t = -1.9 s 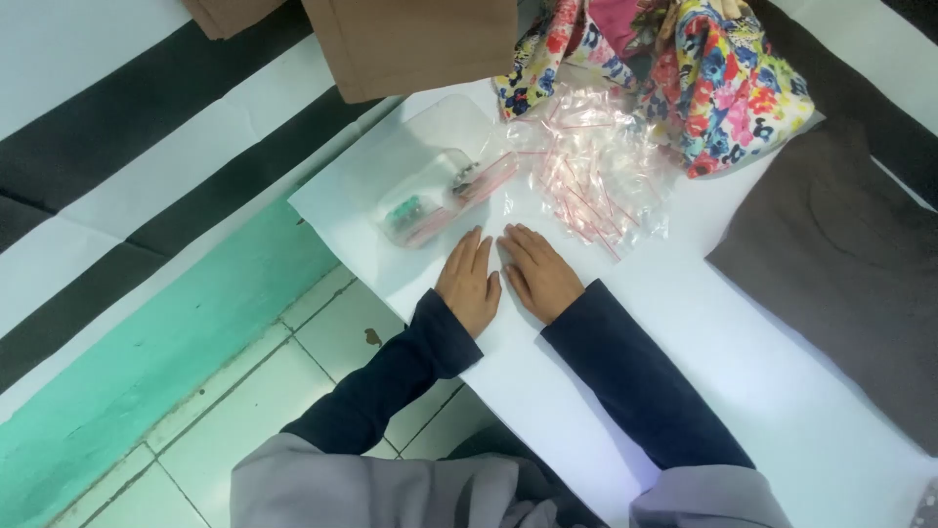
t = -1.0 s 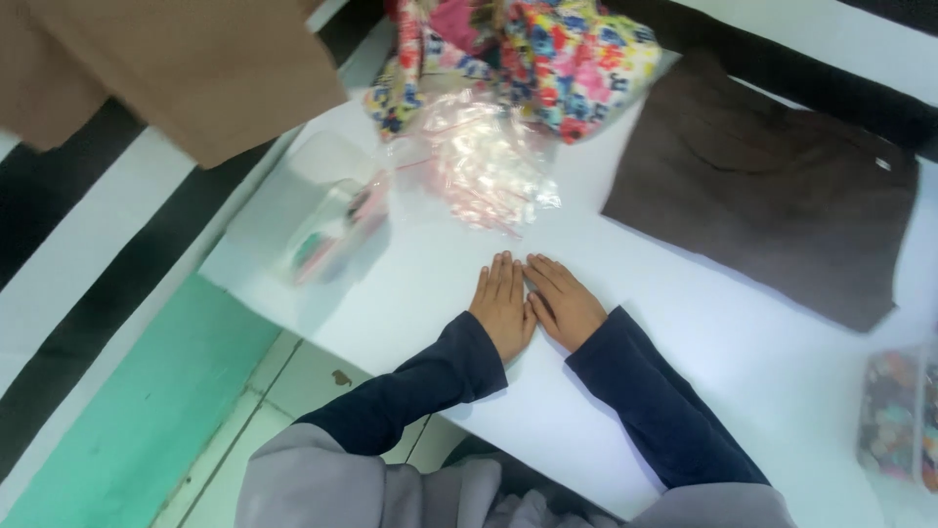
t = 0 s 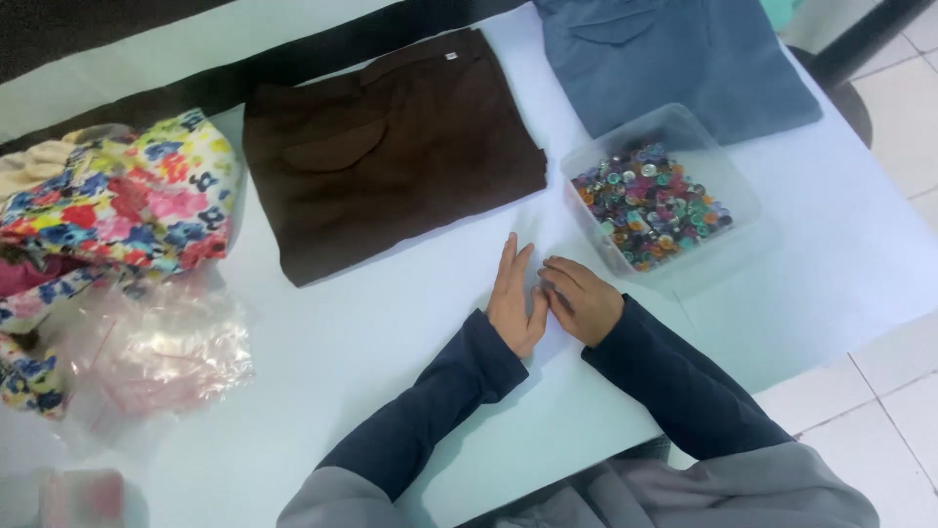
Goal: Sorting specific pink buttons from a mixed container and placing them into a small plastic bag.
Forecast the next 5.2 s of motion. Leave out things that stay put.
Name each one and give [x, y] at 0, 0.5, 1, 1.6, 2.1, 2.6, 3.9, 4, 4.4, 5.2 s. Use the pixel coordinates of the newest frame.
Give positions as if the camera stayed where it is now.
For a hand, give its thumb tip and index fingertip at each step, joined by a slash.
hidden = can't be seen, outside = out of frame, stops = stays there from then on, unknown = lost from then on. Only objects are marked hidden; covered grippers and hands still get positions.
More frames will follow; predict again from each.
small pink button: hidden hidden hidden hidden hidden hidden [561, 241] [534, 264] [492, 270] [485, 256]
left hand: [537, 289]/[533, 246] [613, 224]/[621, 209] [614, 227]/[612, 179] [610, 183]/[605, 201] [636, 195]/[622, 174] [619, 210]/[610, 198] [564, 235]/[567, 231] [534, 261]/[539, 259] [489, 273]/[489, 264] [479, 269]/[480, 256]
right hand: [547, 294]/[542, 273] [654, 192]/[667, 164] [634, 218]/[644, 149] [646, 186]/[638, 175] [651, 167]/[636, 160] [670, 177]/[657, 150] [566, 243]/[561, 232] [537, 270]/[532, 258] [496, 272]/[489, 265] [483, 257]/[485, 247]

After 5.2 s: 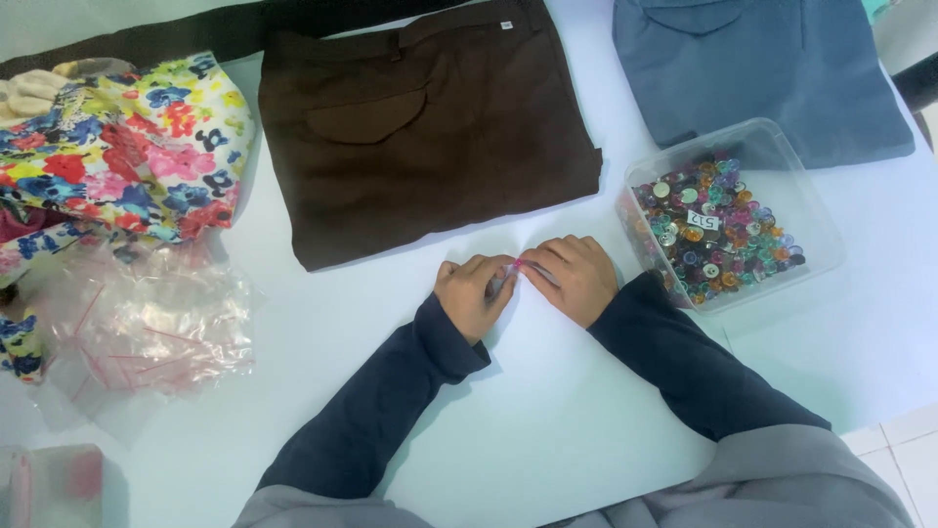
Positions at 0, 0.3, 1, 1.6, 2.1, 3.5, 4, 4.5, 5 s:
small pink button: hidden hidden hidden hidden hidden hidden [573, 261] [490, 270] [497, 267]
left hand: [510, 279]/[513, 265] [510, 274]/[509, 263] [635, 270]/[645, 253] [659, 202]/[660, 214] [663, 201]/[658, 214] [700, 183]/[708, 149] [577, 266]/[582, 247] [493, 273]/[493, 267] [495, 274]/[496, 267]
right hand: [517, 267]/[521, 256] [520, 272]/[523, 257] [687, 208]/[674, 199] [699, 208]/[688, 186] [698, 209]/[692, 189] [703, 185]/[702, 169] [592, 281]/[584, 258] [510, 283]/[510, 249] [511, 270]/[512, 261]

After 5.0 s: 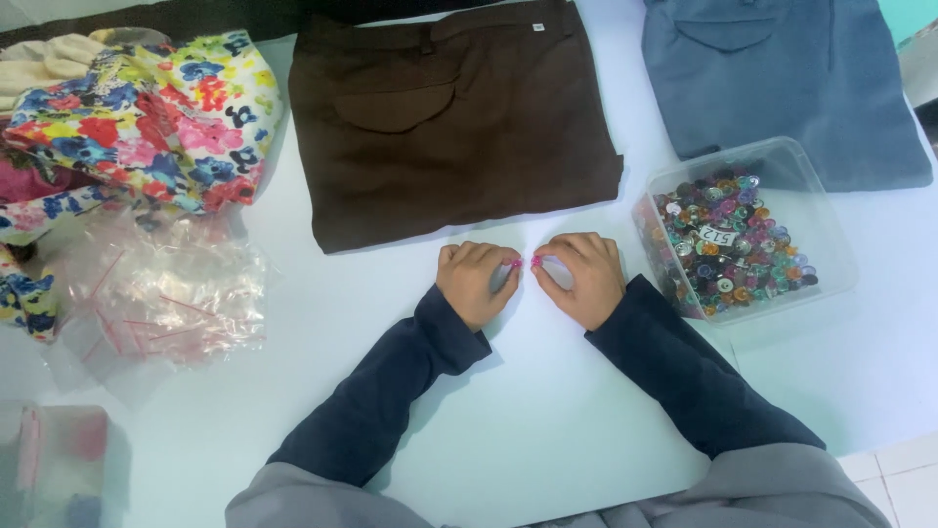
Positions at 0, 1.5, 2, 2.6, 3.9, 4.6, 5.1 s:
small pink button: hidden hidden hidden hidden [619, 264] [485, 260] [486, 264]
left hand: [515, 268]/[517, 262] [521, 265]/[530, 245] [702, 236]/[704, 217] [682, 220]/[681, 222] [616, 270]/[623, 257] [485, 266]/[484, 262] [485, 268]/[492, 263]
right hand: [532, 266]/[533, 257] [557, 284]/[560, 273] [729, 216]/[722, 189] [705, 227]/[703, 209] [621, 262]/[625, 256] [505, 274]/[506, 247] [510, 268]/[510, 255]

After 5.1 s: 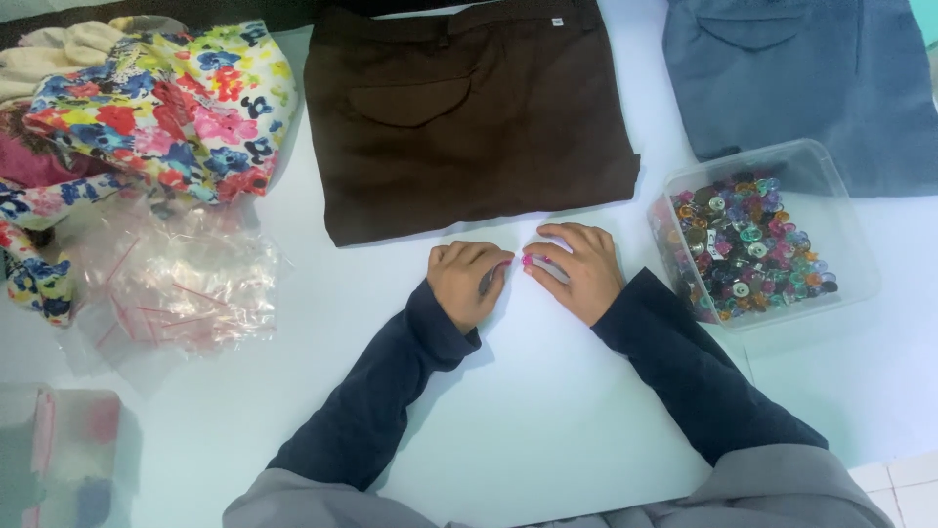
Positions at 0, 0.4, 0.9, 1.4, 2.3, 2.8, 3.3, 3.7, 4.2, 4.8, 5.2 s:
small pink button: hidden hidden hidden hidden hidden hidden hidden hidden hidden [518, 288] [474, 265]
left hand: [502, 266]/[508, 261] [507, 269]/[507, 263] [504, 271]/[504, 257] [530, 292]/[540, 283] [693, 214]/[692, 231] [701, 215]/[736, 169] [686, 237]/[683, 242] [694, 232]/[686, 235] [740, 204]/[766, 182] [518, 294]/[523, 283] [478, 272]/[478, 262]
right hand: [527, 266]/[527, 253] [543, 266]/[546, 254] [544, 265]/[545, 249] [563, 297]/[561, 283] [715, 242]/[721, 208] [762, 224]/[749, 204] [697, 271]/[712, 235] [704, 235]/[714, 226] [746, 191]/[761, 191] [540, 305]/[538, 283] [542, 267]/[544, 236]

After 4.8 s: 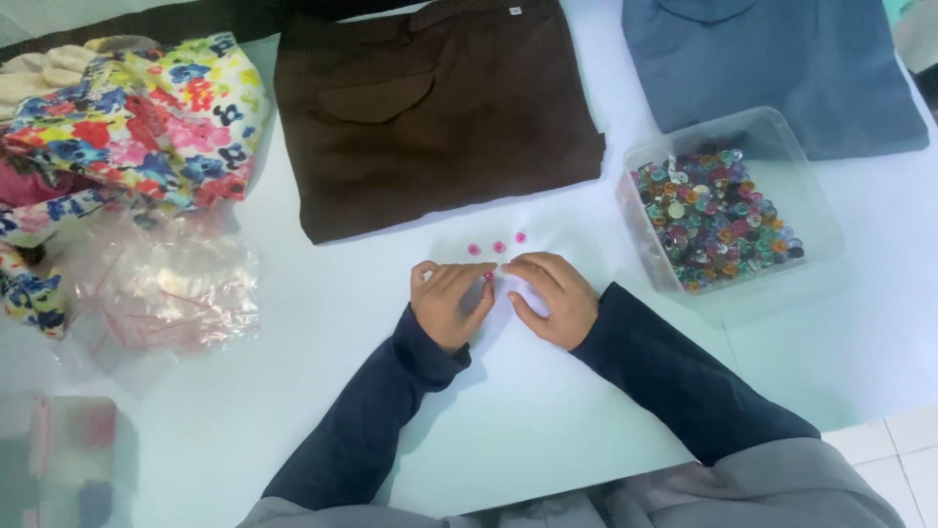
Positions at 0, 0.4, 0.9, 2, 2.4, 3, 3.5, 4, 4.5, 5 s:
small pink button: [488, 276] [447, 257] [446, 255] stops
left hand: [489, 282]/[492, 271] [451, 263]/[451, 254] [450, 264]/[453, 250] [471, 257]/[469, 247] [460, 261]/[458, 238] [446, 266]/[450, 240] [559, 271]/[565, 245] [685, 214]/[691, 195] [673, 204]/[678, 199] [695, 201]/[704, 180]
right hand: [509, 290]/[504, 268] [513, 254]/[512, 224] [519, 243]/[513, 234] [491, 251]/[492, 241] [507, 253]/[506, 228] [521, 245]/[516, 230] [648, 201]/[652, 187] [726, 186]/[731, 163] [726, 194]/[708, 173] [740, 167]/[728, 142]

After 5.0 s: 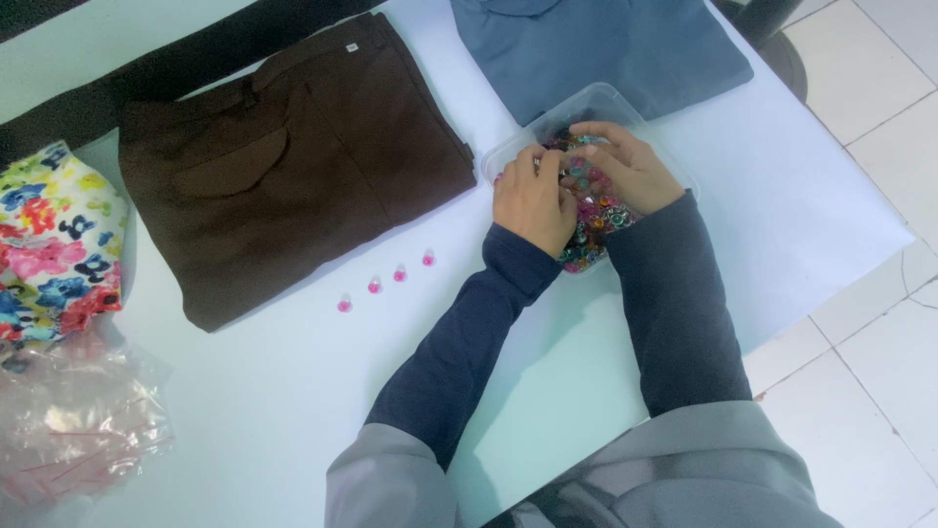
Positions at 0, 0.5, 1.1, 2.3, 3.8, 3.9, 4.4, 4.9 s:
left hand: [562, 187]/[560, 167] [573, 189]/[570, 186] [571, 160]/[564, 159] [320, 317]/[323, 313] [327, 326]/[324, 305] [328, 327]/[320, 306] [448, 281]/[444, 256] [535, 181]/[536, 183]
right hand: [585, 148]/[571, 126] [590, 179]/[563, 135] [573, 163]/[567, 140] [396, 276]/[387, 266] [418, 271]/[411, 255] [419, 272]/[410, 255] [477, 234]/[472, 224] [551, 196]/[541, 168]

